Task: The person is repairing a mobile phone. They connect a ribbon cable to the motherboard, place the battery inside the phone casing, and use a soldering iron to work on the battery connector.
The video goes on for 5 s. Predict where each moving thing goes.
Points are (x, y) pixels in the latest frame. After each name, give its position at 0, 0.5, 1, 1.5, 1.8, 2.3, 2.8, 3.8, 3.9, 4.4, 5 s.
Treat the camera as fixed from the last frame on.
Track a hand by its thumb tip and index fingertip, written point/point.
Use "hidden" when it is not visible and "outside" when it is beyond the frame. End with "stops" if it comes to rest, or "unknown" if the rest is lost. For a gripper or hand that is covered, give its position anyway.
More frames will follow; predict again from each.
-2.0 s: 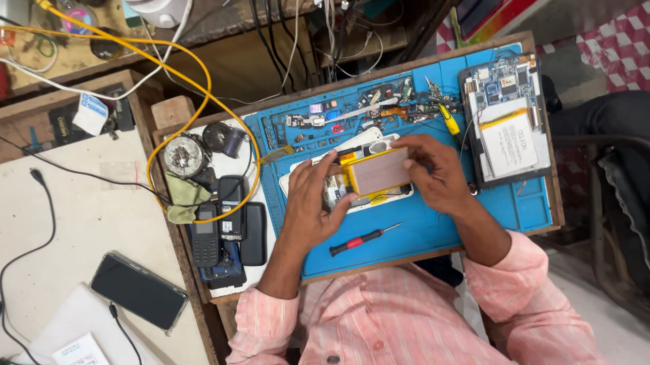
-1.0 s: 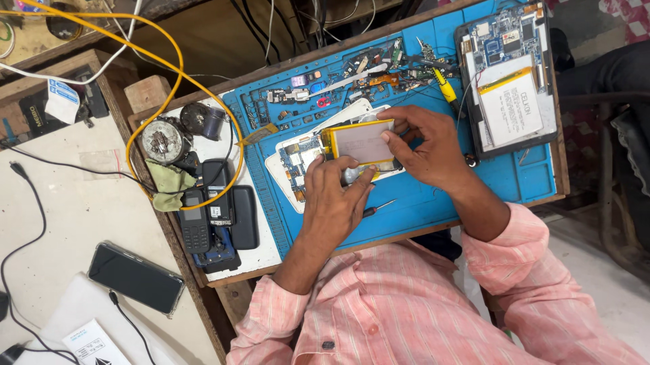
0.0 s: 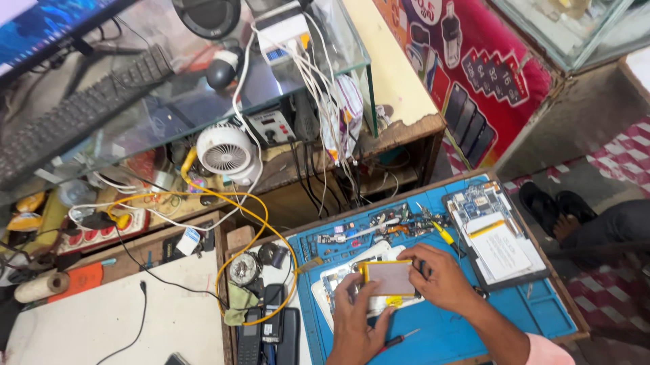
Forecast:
left hand: (389, 310)/(376, 282) (369, 287)/(363, 261) (368, 286)/(362, 265) (367, 289)/(362, 270) (366, 288)/(362, 270) (366, 288)/(359, 266) (362, 286)/(360, 270) (357, 283)/(357, 282) (355, 284)/(357, 282) (356, 283)/(358, 278) (360, 283)/(351, 282)

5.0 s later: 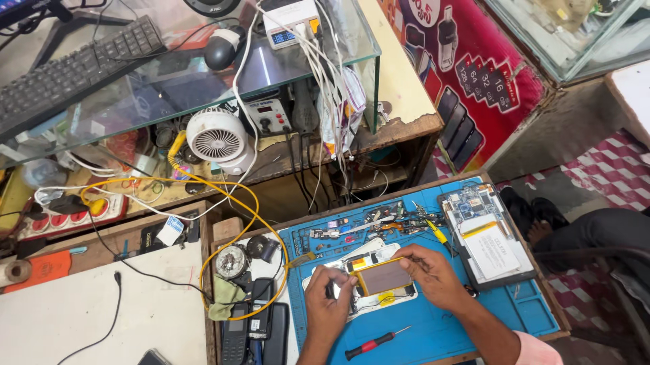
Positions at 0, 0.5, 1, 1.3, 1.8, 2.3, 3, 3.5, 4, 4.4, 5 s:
right hand: (402, 262)/(394, 260) (403, 261)/(395, 258) (405, 265)/(399, 263) (403, 267)/(399, 264) (395, 269)/(391, 261) (389, 278)/(383, 250) stops

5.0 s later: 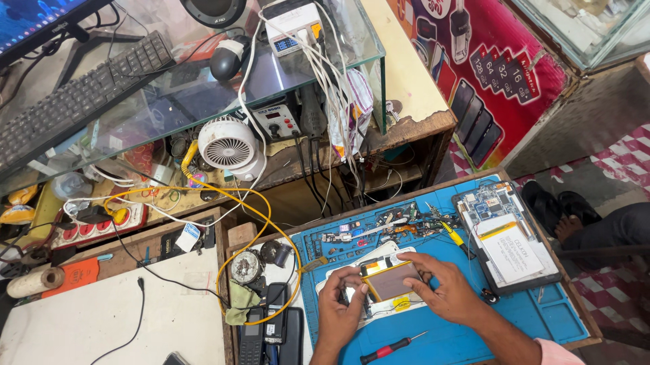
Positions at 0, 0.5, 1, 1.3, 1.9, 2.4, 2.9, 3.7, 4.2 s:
silver battery with yellow tape edges: (393, 281) (394, 280) (394, 277) (395, 280) (403, 284) (408, 281) (411, 290) stops
opened phone with exposed motherboard: (376, 287) (377, 289) (377, 286) (377, 287) (378, 292) (379, 289) (379, 297) stops
left hand: (366, 287)/(360, 271) (367, 286)/(364, 274) (366, 283)/(362, 277) (366, 284)/(361, 279) (380, 296)/(368, 266) (378, 297)/(366, 267) (365, 321)/(348, 282) (368, 343)/(351, 290) (364, 341)/(350, 294)
right hand: (406, 283)/(400, 256) (408, 281)/(402, 255) (405, 285)/(403, 247) (408, 305)/(399, 252) (413, 309)/(402, 261) (420, 306)/(410, 258) (423, 313)/(412, 265) stops

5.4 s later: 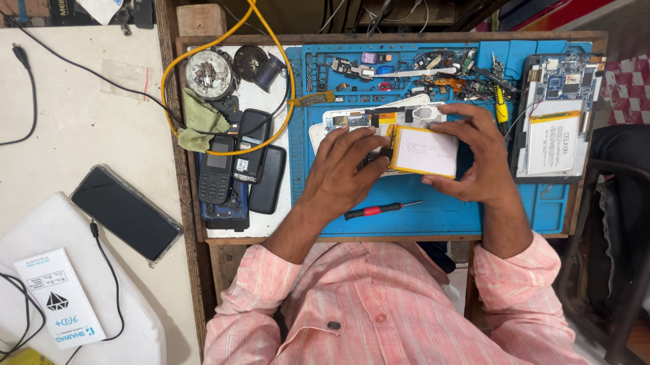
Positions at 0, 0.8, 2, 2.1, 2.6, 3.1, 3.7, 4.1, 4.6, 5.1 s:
silver battery with yellow tape edges: (424, 152) (427, 142) hidden hidden hidden (415, 150) (415, 150) (415, 150) (418, 145) (418, 138)
opened phone with exposed motherboard: (382, 140) (385, 140) (341, 156) (338, 157) (365, 140) (374, 153) (374, 153) (381, 159) (391, 150) (397, 144)
yellow soldering iron: hidden hidden hidden hidden outside (626, 26) (491, 198) (482, 199) (504, 186) (513, 173)
left hand: (380, 169)/(384, 161) (382, 167)/(385, 160) (363, 174)/(346, 110) (361, 173)/(345, 108) (362, 178)/(351, 114) (367, 176)/(328, 110) (355, 268)/(369, 233) (350, 199)/(359, 141) (375, 185)/(384, 123) (379, 180)/(376, 134)
right hand: (425, 181)/(436, 128) (425, 170)/(442, 118) outside outside outside (606, 98)/(586, 72) (508, 217)/(503, 188) (478, 208)/(495, 195) (510, 195)/(520, 182) (537, 176)/(513, 165)

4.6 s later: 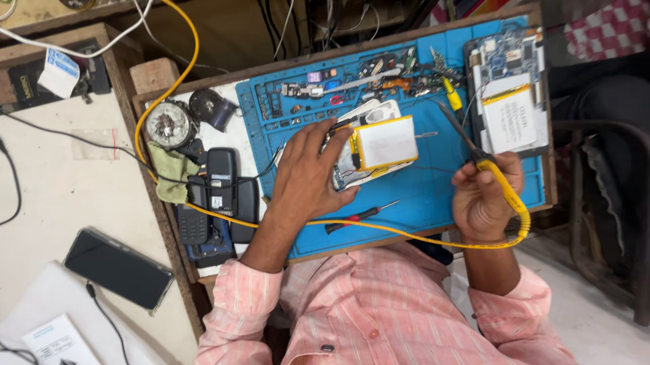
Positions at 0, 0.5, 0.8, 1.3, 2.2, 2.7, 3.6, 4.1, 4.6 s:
silver battery with yellow tape edges: (386, 143) (384, 136) (370, 119) (372, 114) stops
opened phone with exposed motherboard: (361, 153) (365, 146) (350, 138) stops
yellow soldering iron: (485, 165) (492, 150) (488, 152) (484, 158) (420, 202) (416, 202) (413, 207) (409, 213) (417, 209)
left hand: (353, 191)/(346, 129) (356, 185)/(340, 141) (356, 172)/(328, 136) (356, 160)/(328, 113) (360, 147)/(342, 109) (361, 148)/(342, 114) (359, 146)/(347, 116) (359, 146)/(347, 110) (359, 146)/(343, 103)
right hand: (488, 174)/(497, 159) (513, 150)/(485, 143) (501, 157)/(489, 150) (499, 180)/(500, 150) (418, 205)/(423, 192) (413, 205)/(420, 192) (408, 208)/(416, 198) (401, 216)/(409, 204) (413, 210)/(421, 200)

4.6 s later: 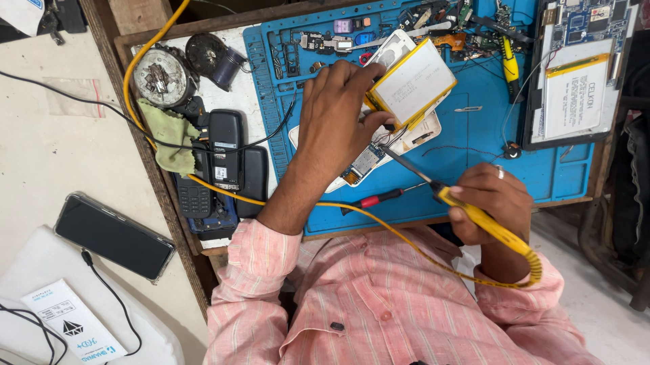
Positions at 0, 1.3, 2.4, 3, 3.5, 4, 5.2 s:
silver battery with yellow tape edges: (412, 82) (415, 73) (424, 70) (422, 71) (422, 66) (421, 64) (415, 67)
yellow soldering iron: (452, 200) (465, 176) (489, 140) (495, 148) (494, 156) (499, 152) (502, 151)
left hand: (390, 121)/(378, 66) (337, 77)/(319, 90) (400, 127)/(396, 98) (395, 130)/(391, 101) (393, 124)/(390, 101) (394, 124)/(389, 105) (387, 120)/(387, 107)
right hand: (447, 201)/(457, 190) (462, 172)/(470, 162) (489, 146)/(499, 131) (498, 154)/(502, 138) (501, 161)/(503, 146) (508, 159)/(511, 143) (513, 157)/(513, 142)

